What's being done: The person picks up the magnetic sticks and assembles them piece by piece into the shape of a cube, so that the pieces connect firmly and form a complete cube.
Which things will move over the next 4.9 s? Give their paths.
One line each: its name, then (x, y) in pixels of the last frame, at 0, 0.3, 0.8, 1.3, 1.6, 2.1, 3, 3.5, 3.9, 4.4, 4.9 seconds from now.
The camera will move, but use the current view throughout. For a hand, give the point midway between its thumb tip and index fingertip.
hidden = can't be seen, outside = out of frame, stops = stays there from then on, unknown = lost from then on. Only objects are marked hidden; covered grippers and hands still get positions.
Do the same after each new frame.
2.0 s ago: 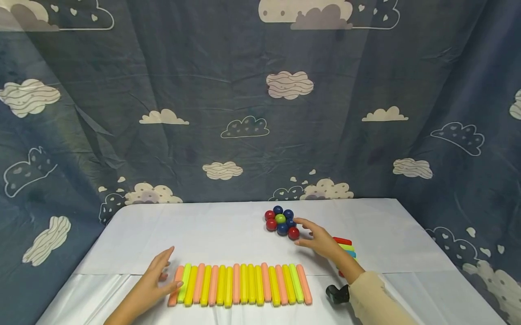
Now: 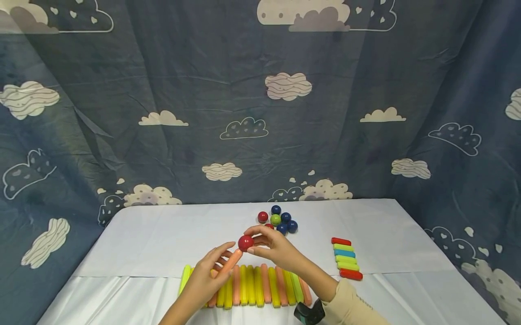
long pink magnetic stick: (229, 265) (230, 264) (220, 258) (216, 259) (216, 260) (218, 261) (220, 274) (217, 273) (208, 268) stops
red magnetic ball: (246, 243) (241, 242) (225, 236) (220, 235) (221, 236) (221, 238) (229, 248) (222, 244) (205, 239) stops
long pink magnetic stick: (305, 289) (305, 289) (305, 289) (305, 289) (306, 282) (295, 261) (257, 250) (250, 244) (232, 233) stops
left hand: (244, 254) (247, 245) (235, 235) (230, 234) (229, 234) (231, 235) (240, 245) (243, 239) (226, 232) stops
right hand: (254, 241) (252, 239) (289, 249) (302, 272) (306, 275) (298, 257) (266, 248) (266, 243) (274, 230) (272, 234) (270, 223)

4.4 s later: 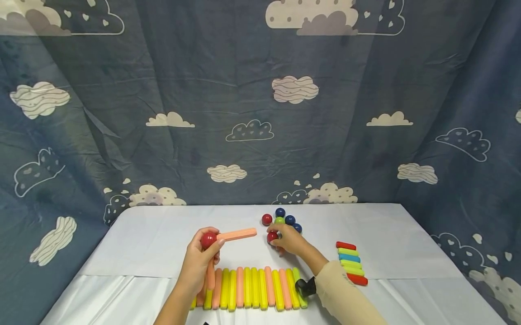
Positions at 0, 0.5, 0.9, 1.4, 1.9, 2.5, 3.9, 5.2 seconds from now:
long pink magnetic stick: (211, 270) (211, 270) (214, 270) (211, 268) (211, 268) (211, 268) (241, 249) (246, 252)
red magnetic ball: (208, 240) (209, 240) (210, 241) (206, 240) (206, 240) (206, 240) (221, 237) (225, 249)
long pink magnetic stick: (237, 235) (237, 235) (237, 236) (234, 235) (234, 236) (234, 236) (237, 219) (226, 231)
red magnetic ball: (273, 237) (268, 227) (263, 233) (261, 231) (261, 232) (261, 233) (252, 201) (227, 208)
long lime green magnetic stick: (299, 283) (299, 283) (299, 283) (299, 283) (299, 283) (303, 278) (269, 215) (249, 210)
left hand: (229, 233) (230, 234) (230, 233) (228, 234) (227, 234) (228, 234) (235, 232) (246, 206)
right hand: (276, 236) (275, 225) (271, 231) (289, 243) (301, 279) (299, 264) (272, 212) (258, 210)

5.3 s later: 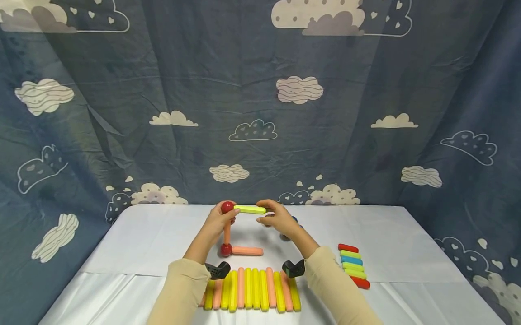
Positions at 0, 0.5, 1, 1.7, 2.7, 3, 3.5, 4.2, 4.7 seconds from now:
red magnetic ball: (227, 208) (223, 207) (222, 207) (224, 203) (225, 218) stops
long lime green magnetic stick: (250, 209) (246, 208) (244, 207) (246, 205) (243, 222) stops
red magnetic ball: hidden (268, 221) (267, 210) (267, 206) (261, 224) stops
green magnetic ball: (281, 224) (281, 224) (281, 224) (281, 224) (281, 224) (281, 224) (280, 223) (279, 221) (270, 244)
left hand: (246, 206) (241, 206) (240, 204) (234, 205) (232, 224) (235, 226) (246, 249) stops
right hand: (264, 210) (273, 219) (274, 208) (275, 205) (273, 224) (275, 222) (286, 221) (286, 220) (278, 241)

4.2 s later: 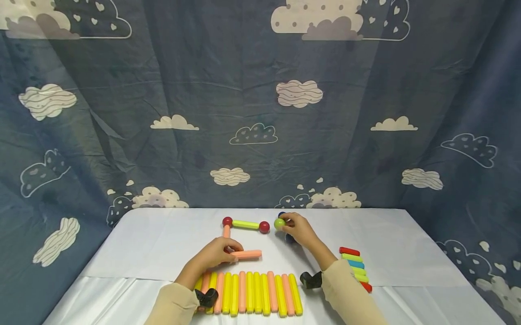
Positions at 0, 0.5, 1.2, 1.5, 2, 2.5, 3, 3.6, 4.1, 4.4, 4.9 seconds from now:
green magnetic ball: (279, 224) (271, 247) (271, 255) stops
long yellow magnetic stick: (295, 294) (295, 294) (295, 294) (295, 294) (295, 292) (283, 241) (270, 235) stops
left hand: (249, 254) (251, 252) (241, 245) (238, 246) (237, 247) (237, 247) (237, 247) (238, 247) (239, 248) (236, 243) (211, 258)
right hand: (287, 223) (279, 244) (281, 251) (292, 265) (296, 283) (288, 231) (275, 225) (275, 228) (275, 228) (279, 223) (325, 249)

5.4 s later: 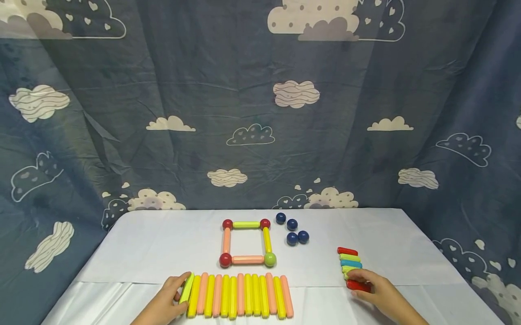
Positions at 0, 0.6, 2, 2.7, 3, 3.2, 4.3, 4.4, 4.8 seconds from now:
long lime green magnetic stick: (186, 291) (180, 284) (239, 226) (244, 228) (243, 230) (242, 229) (245, 236) stops
short red magnetic stick: (358, 286) (332, 275) (261, 244) (261, 248) stops
left hand: (198, 288) (195, 277) (244, 218) (247, 218) (242, 222) (241, 225) (240, 228) (236, 227) (215, 254)
right hand: (353, 283) (329, 274) (265, 240) (258, 232) (256, 232) (255, 233) (262, 228) (269, 225) (302, 228)

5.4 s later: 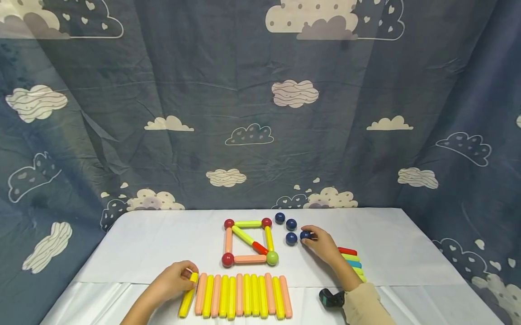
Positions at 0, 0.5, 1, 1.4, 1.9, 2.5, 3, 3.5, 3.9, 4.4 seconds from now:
long yellow magnetic stick: (189, 294) (213, 245) (226, 243) (228, 244) stops
dark blue magnetic ball: (306, 237) (296, 228) (264, 227) (233, 225) (226, 227) stops
long pink magnetic stick: (286, 296) (286, 296) (286, 296) (286, 296) (286, 296) (286, 296) (283, 288) (258, 243) (247, 230) (248, 228)
left hand: (205, 277) (221, 236) (234, 233) (235, 230) (234, 228) (237, 226) (238, 226) (237, 225) (237, 225) (250, 225)
right hand: (309, 233) (299, 225) (269, 224) (241, 223) (250, 230) (290, 281) (287, 284) (264, 242) (255, 229) (257, 226)

